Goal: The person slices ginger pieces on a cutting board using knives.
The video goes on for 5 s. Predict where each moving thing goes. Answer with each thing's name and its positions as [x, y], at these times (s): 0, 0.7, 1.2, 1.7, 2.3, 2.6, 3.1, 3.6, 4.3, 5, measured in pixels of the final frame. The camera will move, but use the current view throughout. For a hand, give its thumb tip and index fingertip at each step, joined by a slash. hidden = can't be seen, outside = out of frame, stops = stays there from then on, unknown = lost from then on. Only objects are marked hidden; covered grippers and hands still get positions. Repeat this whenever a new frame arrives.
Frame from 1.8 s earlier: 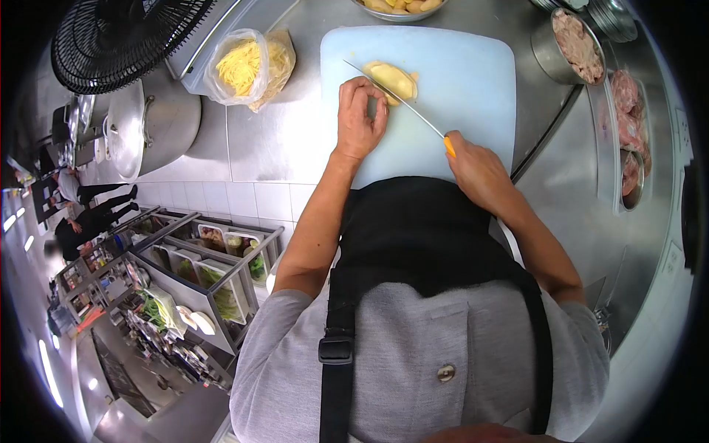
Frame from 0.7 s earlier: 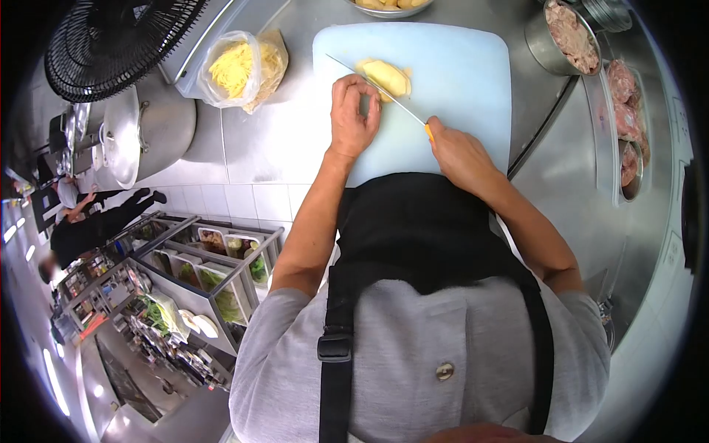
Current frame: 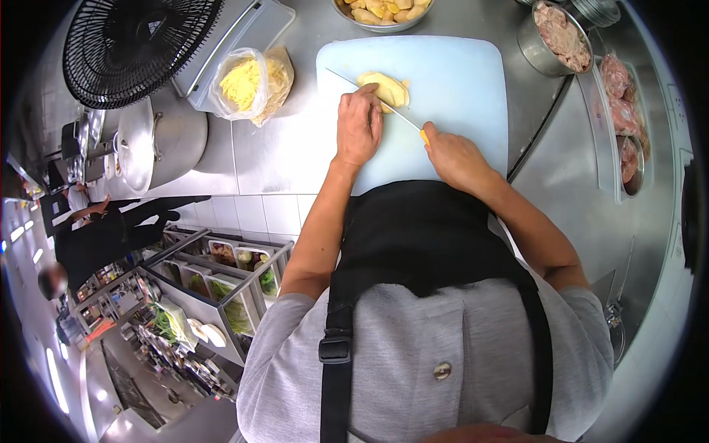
orange-handled kitchen knife: [402, 117] [405, 114] [405, 118] [405, 118] [403, 115] [403, 109] [412, 119] stops
right hand: [428, 149]/[433, 139] [431, 144]/[437, 137] [417, 122]/[424, 107] [391, 92]/[400, 75] [427, 144]/[433, 138] [431, 143]/[438, 134] [443, 155]/[450, 146] [446, 157]/[453, 146] [447, 160]/[453, 150] [440, 157]/[447, 152]

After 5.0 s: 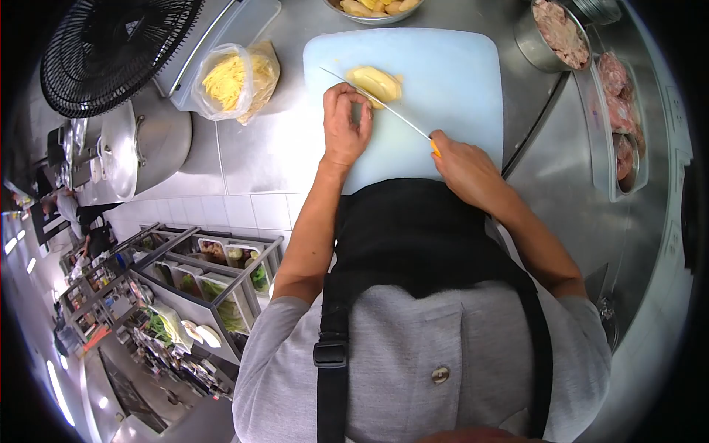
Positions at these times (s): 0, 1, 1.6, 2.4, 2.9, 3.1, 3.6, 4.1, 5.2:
right hand: [435, 156]/[441, 150] [436, 156]/[444, 148] [438, 158]/[447, 150] [426, 151]/[432, 143] [426, 148]/[432, 139] [426, 147]/[433, 139] [434, 155]/[442, 147] [438, 159]/[447, 151] [426, 153]/[433, 146]

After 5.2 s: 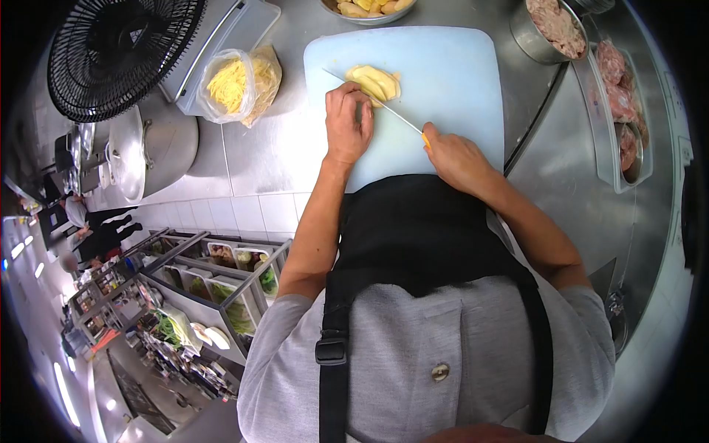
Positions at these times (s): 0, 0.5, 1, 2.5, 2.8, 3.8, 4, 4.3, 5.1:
right hand: [427, 149]/[433, 141] [431, 149]/[438, 141] [434, 150]/[443, 141] [425, 148]/[433, 142] [425, 148]/[428, 138] [383, 86]/[383, 67] [380, 84]/[379, 64] [379, 83]/[384, 62] [424, 127]/[427, 110]

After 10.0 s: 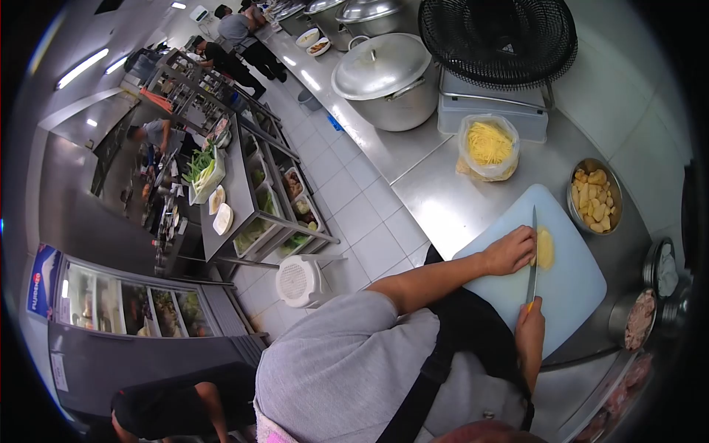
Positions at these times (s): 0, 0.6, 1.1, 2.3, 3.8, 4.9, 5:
orange-handled kitchen knife: [533, 277] [532, 278] [526, 282] [522, 364] [502, 344] [494, 334] [486, 334]
peeled ginger piece: hidden hidden [527, 260] [552, 325] [542, 326] stops
left hand: [528, 259]/[530, 253] [529, 257]/[533, 253] [520, 258]/[524, 253] [549, 319]/[555, 315] [545, 316]/[547, 315] [535, 321]/[538, 320] [533, 318]/[536, 317]
right hand: [525, 305]/[531, 301] [524, 307]/[532, 300] [516, 312]/[524, 310] [505, 374]/[507, 376] [497, 341]/[483, 345] [479, 336]/[468, 341] [472, 337]/[463, 343]

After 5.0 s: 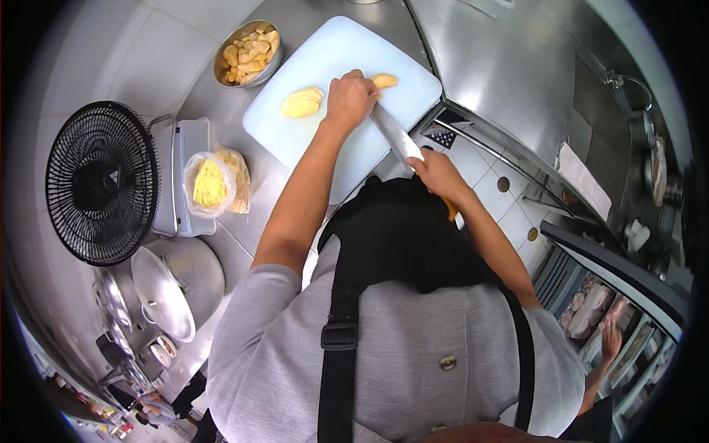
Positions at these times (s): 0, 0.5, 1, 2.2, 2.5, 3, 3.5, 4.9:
orange-handled kitchen knife: [403, 144] [433, 129] [419, 121] [405, 122] [399, 130] [407, 150] [439, 146] [435, 158]
small thin ginger slice: hidden [368, 128] [365, 128] [365, 128] [365, 128] [365, 128] [365, 128] [359, 113]
small thin ginger slice: hidden hidden hidden hidden hidden [370, 109] [396, 95] hidden
left hand: [373, 94]/[371, 91] [361, 114]/[357, 115] [378, 84]/[368, 83] [361, 79]/[358, 78] [373, 82]/[368, 79] [368, 104]/[365, 101] [355, 124]/[353, 117] [358, 120]/[353, 113]
right hand: [408, 160]/[419, 167] [436, 144]/[441, 157] [419, 136]/[426, 151] [407, 135]/[413, 147] [404, 143]/[413, 154] [416, 164]/[428, 173] [448, 164]/[460, 177] [448, 177]/[455, 190]

